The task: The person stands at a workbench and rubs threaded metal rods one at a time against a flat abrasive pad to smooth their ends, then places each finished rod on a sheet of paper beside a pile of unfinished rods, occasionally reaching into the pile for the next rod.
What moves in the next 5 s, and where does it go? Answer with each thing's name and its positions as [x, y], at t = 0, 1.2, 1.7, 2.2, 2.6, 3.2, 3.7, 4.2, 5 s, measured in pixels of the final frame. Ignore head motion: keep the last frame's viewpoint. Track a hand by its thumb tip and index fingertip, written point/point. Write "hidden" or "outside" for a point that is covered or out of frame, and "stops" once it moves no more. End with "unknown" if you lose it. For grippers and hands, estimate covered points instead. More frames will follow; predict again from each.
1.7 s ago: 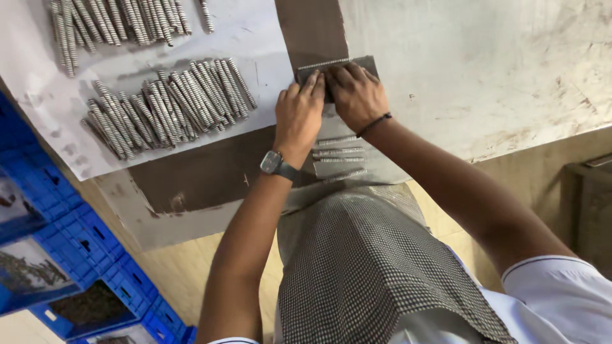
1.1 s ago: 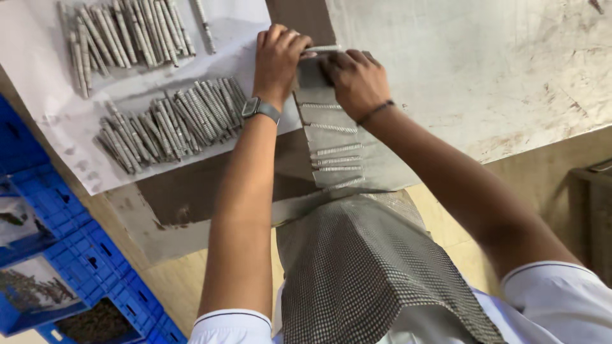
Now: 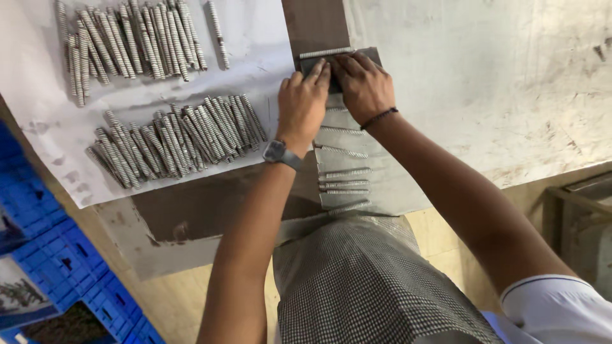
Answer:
dark flat metal scraper: [339, 69] [335, 54] [329, 36] [339, 35] [327, 20] [366, 19] [324, 8] outside outside
striped rod: [325, 54] hidden [332, 76] stops
striped rod: hidden [322, 38] [324, 18] [326, 26] [327, 33] [329, 44] stops
striped rod: hidden hidden hidden hidden outside outside [317, 4] [322, 13] [322, 13]
left hand: [319, 88]/[326, 66] [315, 74]/[319, 53] [308, 21]/[313, 11] [323, 59]/[328, 35] [308, 43]/[312, 23] [323, 24]/outside [303, 29]/[307, 6] outside outside
right hand: [344, 76]/[334, 61] [336, 63]/[328, 47] [345, 44]/[332, 33] [341, 45]/[334, 34] [329, 31]/[319, 13] [380, 23]/[369, 13] [326, 19]/[316, 1] outside outside

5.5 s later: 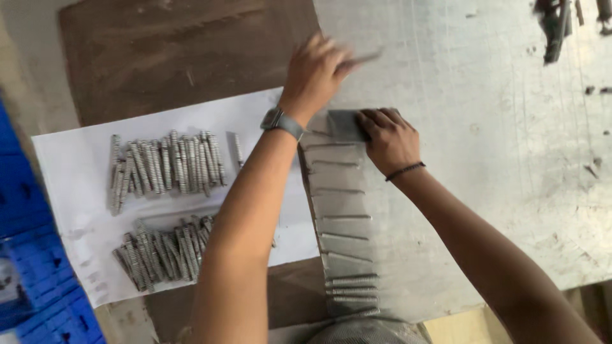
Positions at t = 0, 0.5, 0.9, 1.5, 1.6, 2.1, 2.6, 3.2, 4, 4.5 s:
dark flat metal scraper: [356, 125] [325, 102] [322, 86] [350, 88] [341, 83] [318, 67] [343, 93] [325, 62] [309, 43] [432, 160]
striped rod: [360, 59] [431, 46] stops
striped rod: hidden hidden [308, 72] [325, 108] [323, 107] [316, 101] stops
striped rod: hidden hidden hidden hidden hidden [306, 53] [318, 43] [426, 48] stops
striped rod: hidden hidden hidden hidden hidden hidden hidden hidden [302, 27] [313, 144]
left hand: [360, 63]/[350, 48] [305, 118]/[308, 99] [298, 98]/[306, 81] [336, 115]/[333, 85] [319, 103]/[324, 84] [292, 80]/[303, 64] [321, 45]/[313, 36] [306, 79]/[306, 61] [287, 26]/[294, 19] [306, 145]/[316, 144]
right hand: [371, 128]/[356, 115] [326, 110]/[319, 98] [327, 93]/[313, 78] [367, 88]/[358, 78] [343, 87]/[336, 77] [327, 76]/[314, 62] [360, 93]/[347, 85] [322, 71]/[317, 60] [326, 46]/[314, 36] [426, 160]/[450, 148]

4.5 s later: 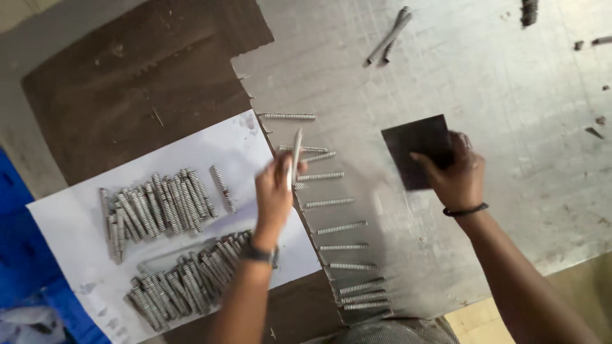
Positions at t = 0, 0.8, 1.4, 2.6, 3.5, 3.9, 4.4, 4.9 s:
dark flat metal scraper: [419, 151] [420, 158] [449, 178] hidden [344, 246] [370, 277] [345, 288] [265, 317]
striped rod: [295, 157] [283, 270] [306, 269] outside [341, 324] [332, 310] hidden hidden
bunch of striped rods: hidden hidden hidden hidden [348, 279] [351, 283] [321, 266] hidden
left hand: [288, 160]/[299, 155] [281, 268]/[290, 256] [302, 267]/[311, 256] outside [338, 312]/[342, 298] [329, 300]/[337, 291] [326, 252]/[320, 233] [288, 227]/[289, 214]
right hand: [413, 152]/[436, 135] [416, 156]/[451, 140] [437, 187]/[443, 160] unknown

